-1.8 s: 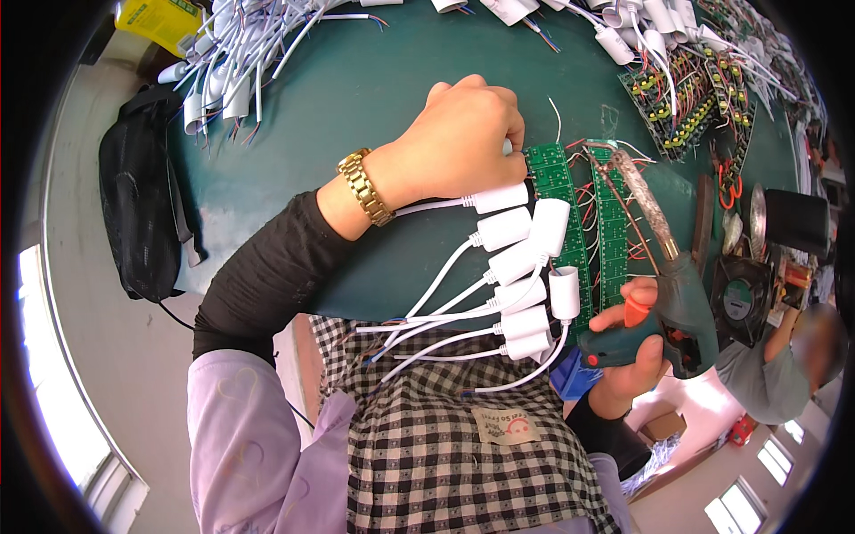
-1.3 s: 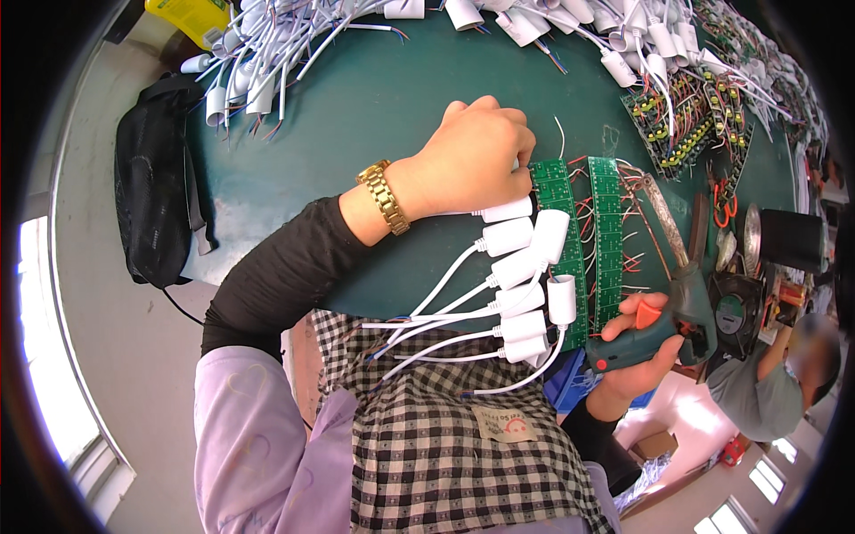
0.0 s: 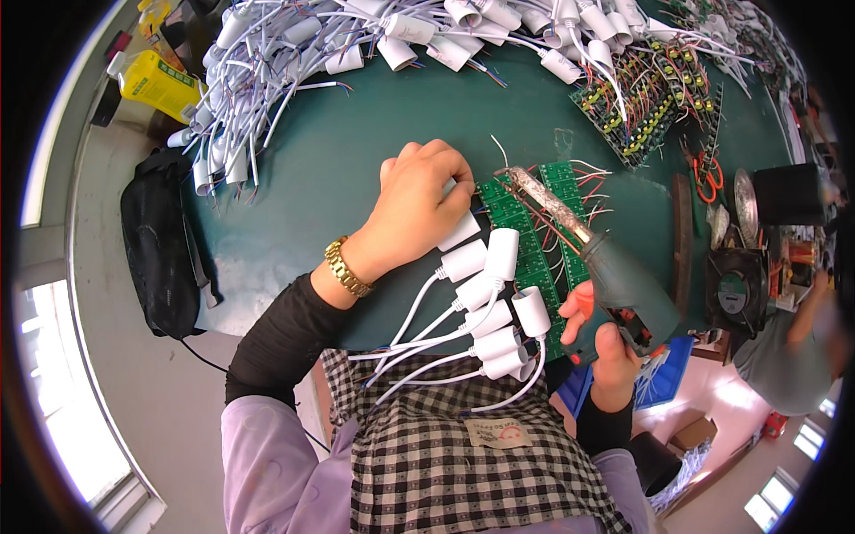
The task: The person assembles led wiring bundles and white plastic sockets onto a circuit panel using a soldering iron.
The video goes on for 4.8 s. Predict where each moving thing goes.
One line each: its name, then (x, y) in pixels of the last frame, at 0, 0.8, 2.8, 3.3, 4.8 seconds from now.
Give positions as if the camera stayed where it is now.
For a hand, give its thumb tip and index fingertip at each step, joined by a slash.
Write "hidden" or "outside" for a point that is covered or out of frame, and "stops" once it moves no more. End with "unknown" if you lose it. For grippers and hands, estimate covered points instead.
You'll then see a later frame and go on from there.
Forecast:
green soldering gun with orange trigger: (624, 283) (597, 280) (723, 387) (699, 435) (646, 475)
green circuit panel with a row of white sockets: (524, 260) (524, 260) (524, 260) (524, 274) (564, 197)
white plastic socket with cable: (450, 190) (448, 192) (439, 174) (417, 236) (430, 200)
left hand: (460, 191)/(460, 189) (458, 191)/(455, 188) (460, 172)/(453, 170) (485, 222)/(482, 196) (499, 113)/(513, 128)
right hand: (609, 328)/(584, 283) (568, 324)/(571, 311) (705, 406)/(701, 363) (685, 444)/(688, 413) (637, 472)/(646, 455)

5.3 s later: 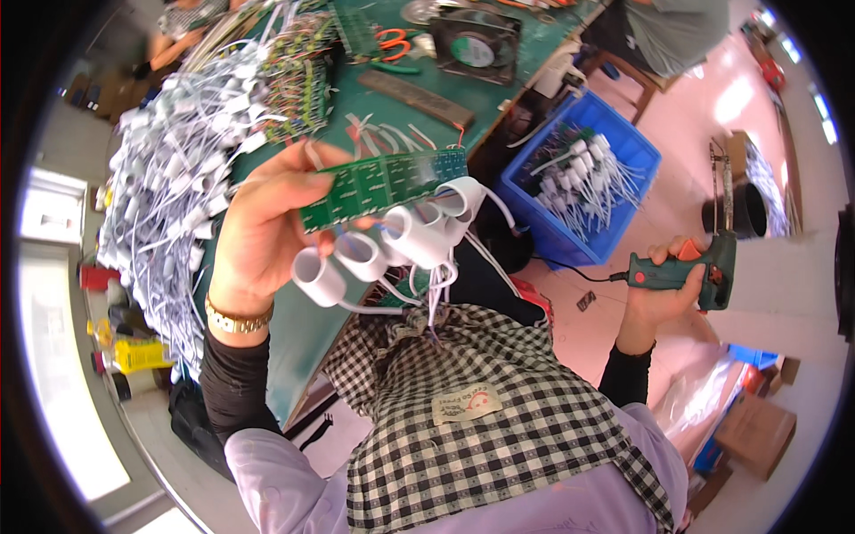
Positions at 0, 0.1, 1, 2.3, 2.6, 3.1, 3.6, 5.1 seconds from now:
green soldering gun with orange trigger: (717, 263) (716, 277) (718, 272) (557, 119) (491, 89) (420, 149) (357, 213) (300, 122)
green circuit panel with a row of white sockets: (387, 184) (443, 155) (582, 183) (582, 183) (582, 183) (582, 183) (582, 183) hidden
white plastic socket with cable: (318, 276) (379, 228) hidden hidden hidden hidden hidden hidden
white plastic socket with cable: hidden hidden hidden (231, 121) (218, 139) (245, 327) (260, 340) (262, 277)
left hand: (319, 173)/(350, 163) (419, 128)/(440, 127) (445, 283)/(471, 255) (249, 117)/(239, 136) (220, 144)/(225, 145) (247, 312)/(251, 305) (268, 322)/(257, 315) (266, 271)/(265, 272)
right hand: (702, 267)/(694, 240) (703, 281)/(697, 259) (706, 275)/(697, 257) (547, 143)/(521, 129) (483, 109)/(458, 109) (417, 180)/(393, 176) (356, 250)/(346, 233) (308, 148)/(302, 154)

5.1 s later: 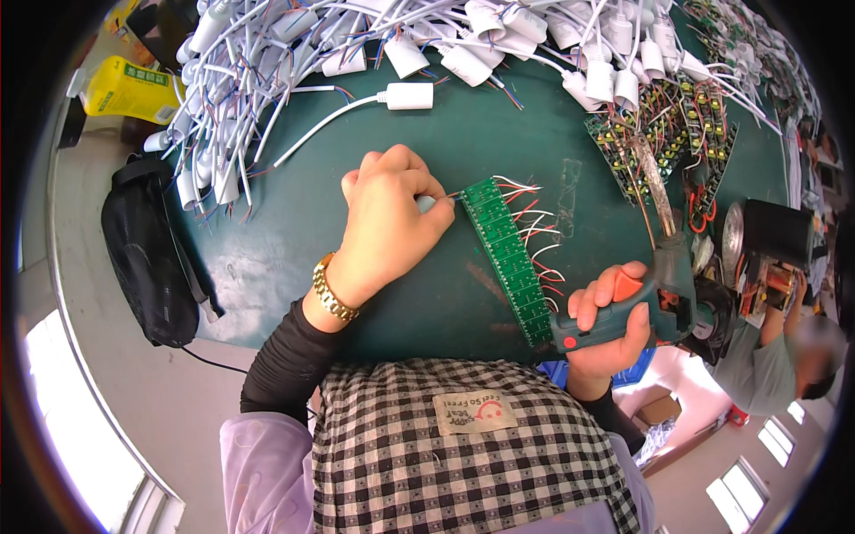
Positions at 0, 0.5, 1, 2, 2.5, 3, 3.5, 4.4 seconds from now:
green soldering gun with orange trigger: (672, 280) (670, 301) (693, 303) (598, 303) (606, 307) (614, 282) (616, 282) (598, 312)
right hand: (650, 307)/(632, 263) (627, 332)/(624, 282) (627, 328)/(635, 269) (559, 324)/(558, 316) (559, 327)/(557, 313) (576, 322)/(563, 281) (580, 316)/(569, 274) (556, 338)/(551, 314)

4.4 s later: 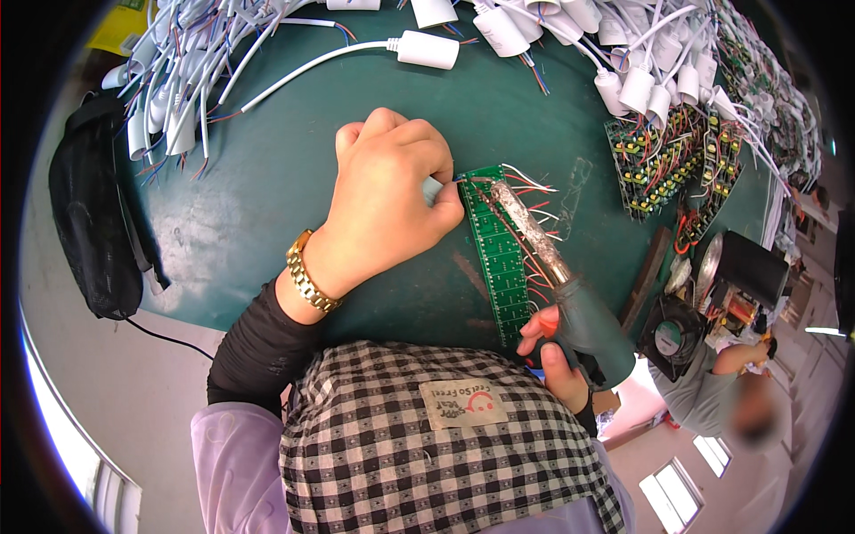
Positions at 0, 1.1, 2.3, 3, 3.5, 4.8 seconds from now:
green soldering gun with orange trigger: (588, 324) (605, 327) (601, 310) (599, 319) (605, 320) (536, 249)
white plastic socket with cable: (427, 51) (427, 51) (436, 13) (398, 200) (424, 203) (431, 303)
left hand: (433, 186)/(433, 184) (433, 188)/(432, 184) (439, 56)/(478, 33) (420, 216)/(436, 211) (435, 195)/(441, 192) (449, 285)/(446, 291)
right hand: (541, 345)/(537, 318) (555, 350)/(557, 308) (565, 330)/(561, 286) (559, 345)/(556, 294) (565, 347)/(558, 297) (465, 286)/(478, 259)

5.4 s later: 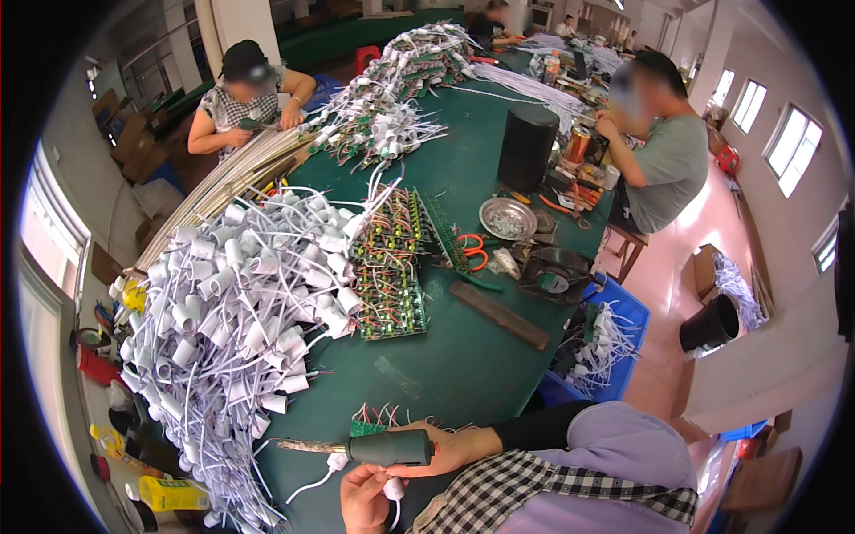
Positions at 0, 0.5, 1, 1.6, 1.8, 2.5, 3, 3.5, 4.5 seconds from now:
green soldering gun with orange trigger: (383, 449) (388, 452) (394, 454) (451, 383) (456, 392) (471, 415) (469, 414) (468, 411) (467, 404)
white plastic socket with cable: (394, 489) (398, 487) (393, 492) (377, 459) (371, 460) (366, 458) stops
left hand: (379, 473)/(387, 469) (390, 470)/(396, 474) (404, 485)/(410, 480) (380, 451)/(375, 450) (371, 450)/(368, 451) (366, 450)/(361, 451) stops
right hand: (391, 475)/(379, 460) (403, 475)/(375, 444) (404, 471)/(383, 436) (449, 424)/(430, 401) (456, 436)/(434, 414) (473, 442)/(456, 436) (469, 443)/(466, 439) (468, 441)/(464, 438) (467, 442)/(450, 428)

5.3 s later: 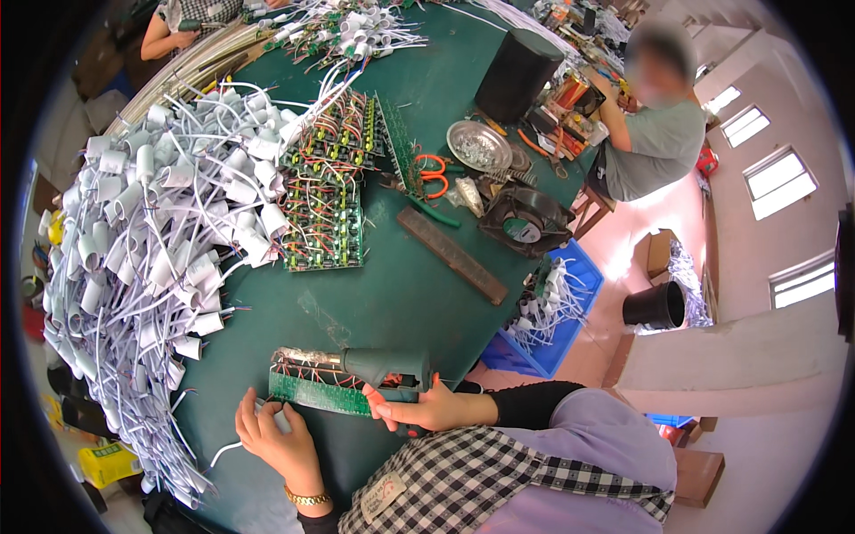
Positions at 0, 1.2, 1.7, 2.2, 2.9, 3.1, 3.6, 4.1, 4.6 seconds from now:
green soldering gun with orange trigger: (381, 368) (412, 380) (415, 378) (415, 374) (413, 371) (413, 365) (419, 357) stops
left hand: (283, 410)/(278, 412) (289, 403)/(286, 406) (290, 403)/(287, 405) (289, 400)/(286, 403) (289, 400)/(285, 403) (288, 400)/(284, 403) (288, 400)/(286, 404) (287, 401)/(286, 405) (301, 432)/(272, 425)
right hand: (379, 413)/(368, 393) (409, 416)/(397, 410) (414, 414)/(397, 400) (409, 411)/(407, 409) (410, 413)/(392, 393) (412, 408)/(393, 387) (414, 402)/(396, 378) (416, 398)/(400, 372) (412, 398)/(393, 374)

